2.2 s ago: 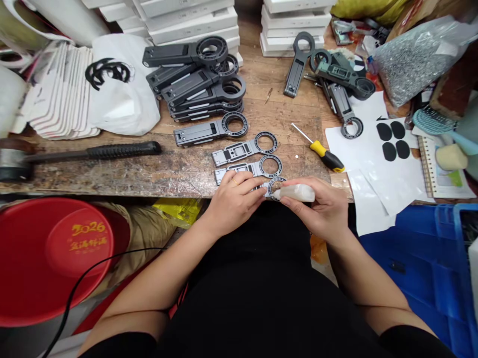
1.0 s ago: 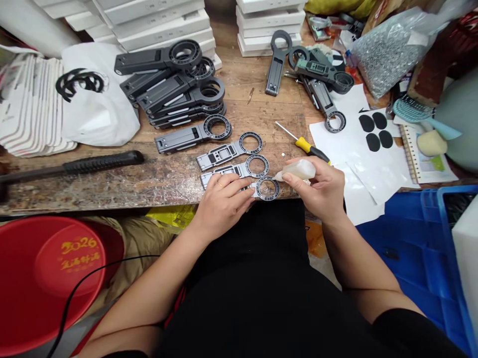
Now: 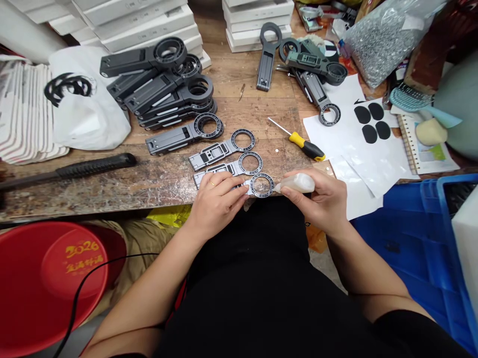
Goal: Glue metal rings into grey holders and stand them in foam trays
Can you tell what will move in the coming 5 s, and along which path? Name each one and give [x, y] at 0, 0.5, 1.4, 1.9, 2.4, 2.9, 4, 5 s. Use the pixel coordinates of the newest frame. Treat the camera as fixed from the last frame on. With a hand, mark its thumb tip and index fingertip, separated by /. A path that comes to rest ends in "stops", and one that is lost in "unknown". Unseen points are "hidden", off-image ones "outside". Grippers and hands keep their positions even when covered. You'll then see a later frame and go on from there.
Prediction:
small translucent glue bottle: [298, 184] [304, 162] [258, 151] [269, 136] [282, 147] [281, 145] [279, 125] [247, 111]
left hand: [246, 193]/[250, 190] [246, 194]/[250, 187] [232, 180]/[242, 176] [234, 179]/[240, 174] [236, 181]/[242, 174] [236, 181]/[241, 175] [233, 173]/[240, 165] [232, 161]/[237, 156]
right hand: [281, 188]/[284, 181] [290, 161]/[292, 156] [240, 155]/[245, 149] [248, 139]/[257, 134] [264, 151]/[269, 145] [262, 147]/[269, 145] [261, 126]/[268, 123] [224, 114]/[236, 113]

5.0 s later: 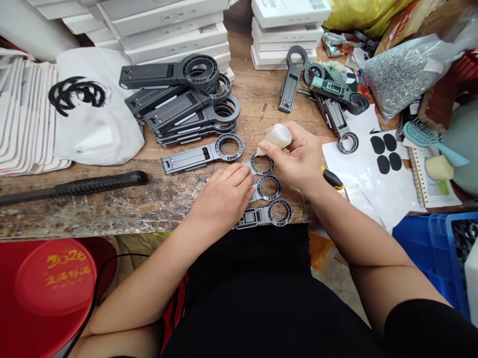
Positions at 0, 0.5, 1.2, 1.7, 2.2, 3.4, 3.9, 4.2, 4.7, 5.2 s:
small translucent glue bottle: [276, 139] [295, 143] [285, 135] [288, 135] [316, 145] [261, 121] stops
white slotted foam tray: [473, 283] [473, 283] [473, 283] [473, 283] [473, 283] [473, 283] outside outside outside outside
bunch of thin open metal rings: hidden hidden hidden hidden hidden outside outside hidden outside [426, 98]
left hand: [254, 187]/[258, 181] [253, 188]/[256, 180] [254, 187]/[255, 180] [253, 187]/[255, 179] [255, 189]/[255, 180] outside/[452, 236] outside outside/[467, 242] [441, 240]/[394, 193] [377, 162]/[395, 139]
right hand: [255, 143]/[264, 139] [276, 148]/[284, 146] [266, 140]/[275, 138] [269, 140]/[278, 139] [335, 125]/[312, 131] [392, 206]/[397, 185] unknown

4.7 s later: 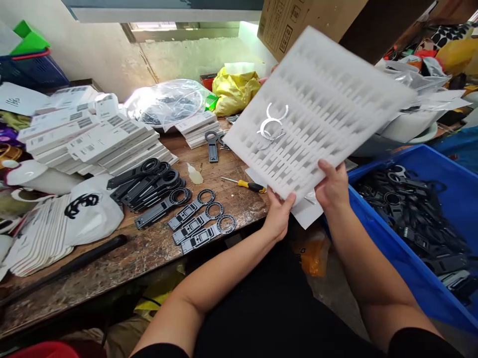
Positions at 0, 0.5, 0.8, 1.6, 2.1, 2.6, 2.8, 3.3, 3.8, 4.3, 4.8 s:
white slotted foam tray: [314, 114] [306, 106] [291, 117] stops
yellow and black screwdriver: [245, 184] [245, 184] [245, 184] [245, 184] [245, 184] [245, 184] [245, 184] [245, 184] [245, 184] [250, 196] [221, 187]
thin open metal ring: hidden hidden hidden [253, 173] [223, 221] [223, 226] [225, 226] stops
thin open metal ring: hidden hidden hidden hidden hidden hidden hidden hidden [254, 175] [249, 180] [216, 199]
bunch of thin open metal rings: [272, 124] [264, 133] [264, 137] [254, 176] [239, 178] stops
left hand: [299, 194]/[281, 180] [268, 168]/[271, 153] [267, 174]/[271, 156] [247, 178]/[255, 175] [218, 223]/[222, 229] [212, 238]/[220, 229] [212, 240]/[224, 229] [213, 241]/[225, 232] [229, 212]/[232, 207] [256, 193]/[253, 181] [204, 210]/[211, 203]
right hand: [324, 161]/[329, 150] [320, 138]/[336, 121] [280, 135]/[274, 135] [256, 172]/[256, 169] [224, 219]/[228, 216] [225, 218]/[221, 219] [226, 217]/[221, 217] [237, 229]/[231, 222] [261, 180]/[261, 180] [265, 182]/[263, 178] [227, 193]/[222, 194]

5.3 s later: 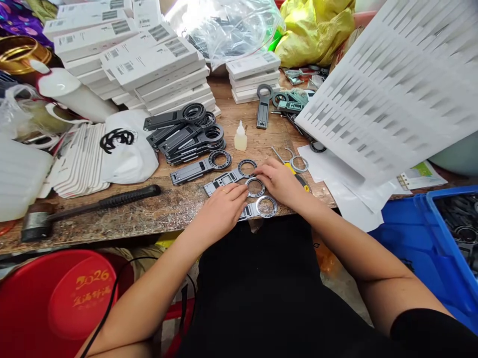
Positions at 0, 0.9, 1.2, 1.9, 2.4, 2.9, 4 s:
yellow and black screwdriver: [292, 170] [304, 172] [306, 165] [291, 166] [285, 152] hidden [297, 161]
thin open metal ring: hidden [302, 161] [310, 152] [306, 152] [332, 165] [271, 152] [246, 168]
bunch of thin open metal rings: [299, 163] [304, 161] [319, 167] [315, 185] stops
left hand: [247, 203]/[251, 194] [297, 190]/[302, 175] [303, 194]/[306, 178] [292, 182]/[288, 180] [289, 168]/[287, 164] [267, 147]/[261, 163] [243, 183]/[243, 178]
right hand: [259, 175]/[253, 176] [307, 170]/[301, 168] [318, 175]/[312, 174] [306, 166]/[297, 160] [337, 167]/[330, 167] [278, 151]/[268, 143] [261, 172]/[254, 165]

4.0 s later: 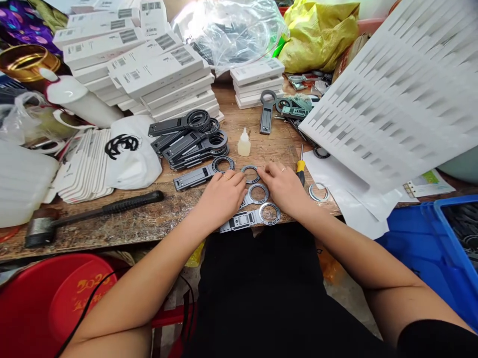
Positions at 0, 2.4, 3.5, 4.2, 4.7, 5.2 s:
white slotted foam tray: [396, 94] [396, 94] [387, 91] [406, 92] [408, 90] [391, 90]
grey ring-headed holder: [249, 218] [453, 193] [438, 185] stops
grey ring-headed holder: [246, 197] [246, 197] hidden [255, 216] outside outside
grey ring-headed holder: [237, 179] [251, 205] stops
thin open metal ring: [270, 213] [471, 204] [456, 190] stops
thin open metal ring: [258, 193] hidden hidden [270, 213] outside outside
thin open metal ring: [249, 174] [259, 190] stops
left hand: [246, 189]/[246, 183] [365, 172]/[382, 160] [353, 177]/[366, 171] [245, 227]/[245, 217] [334, 191]/[364, 167] [329, 184]/[363, 167]
right hand: [265, 178]/[257, 171] outside/[442, 193] [461, 187]/[433, 184] [274, 206]/[274, 205] outside outside

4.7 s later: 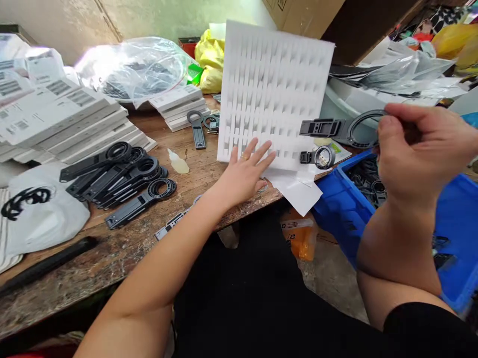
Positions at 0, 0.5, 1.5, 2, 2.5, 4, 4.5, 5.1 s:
white slotted foam tray: [274, 97] [273, 98] [271, 100] [271, 100] [271, 100] [262, 110] [268, 108] [257, 112]
grey ring-headed holder: [344, 128] [330, 130] [323, 129] [317, 128] stops
grey ring-headed holder: [176, 221] [176, 221] [176, 221] [194, 212] [324, 106] [314, 109] [320, 106] [320, 106]
thin open metal ring: [367, 129] [346, 123] [331, 126] [327, 123] [327, 123] [327, 123] hidden hidden
thin open metal ring: [203, 202] [203, 202] [208, 201] [211, 200] [347, 103] [325, 99] [326, 92] hidden
left hand: [260, 182]/[274, 157] [263, 177]/[281, 156] [225, 184]/[227, 153] [195, 222]/[193, 213] [261, 175]/[262, 147] [257, 179]/[267, 153] [241, 187]/[247, 160] [135, 217]/[135, 201]
right hand: [382, 121]/[382, 106] [351, 117]/[349, 111] [332, 121]/[341, 106] [216, 193]/[215, 189] [339, 88]/[334, 99] [313, 86]/[328, 90] [301, 111]/[300, 104] [173, 200]/[162, 193]

